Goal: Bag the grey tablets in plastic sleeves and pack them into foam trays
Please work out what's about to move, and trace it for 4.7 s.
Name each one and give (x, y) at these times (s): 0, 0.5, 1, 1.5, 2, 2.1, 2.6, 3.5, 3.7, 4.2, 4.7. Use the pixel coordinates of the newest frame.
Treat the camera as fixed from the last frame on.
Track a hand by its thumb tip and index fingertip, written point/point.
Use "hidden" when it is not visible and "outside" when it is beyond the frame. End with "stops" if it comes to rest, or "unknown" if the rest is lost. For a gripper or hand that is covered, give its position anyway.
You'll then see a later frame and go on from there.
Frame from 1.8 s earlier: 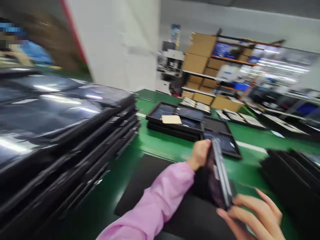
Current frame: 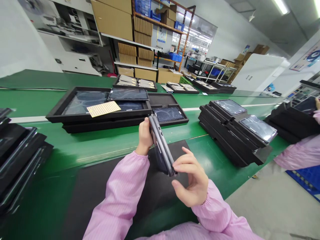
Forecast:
stack of grey tablets: (161, 146) (162, 147) (162, 145) (164, 146) (165, 150) (166, 151) (167, 152) (166, 151) (164, 148) (162, 149) (158, 143)
right hand: (176, 179)/(174, 172) (178, 168)/(176, 160) (196, 159)/(189, 173) (170, 171)/(170, 143) (173, 184)/(167, 145) (176, 186)/(169, 147) (179, 188)/(172, 147) (175, 167)/(170, 146) (169, 172)/(169, 144) (174, 191)/(168, 154) (167, 170)/(171, 145)

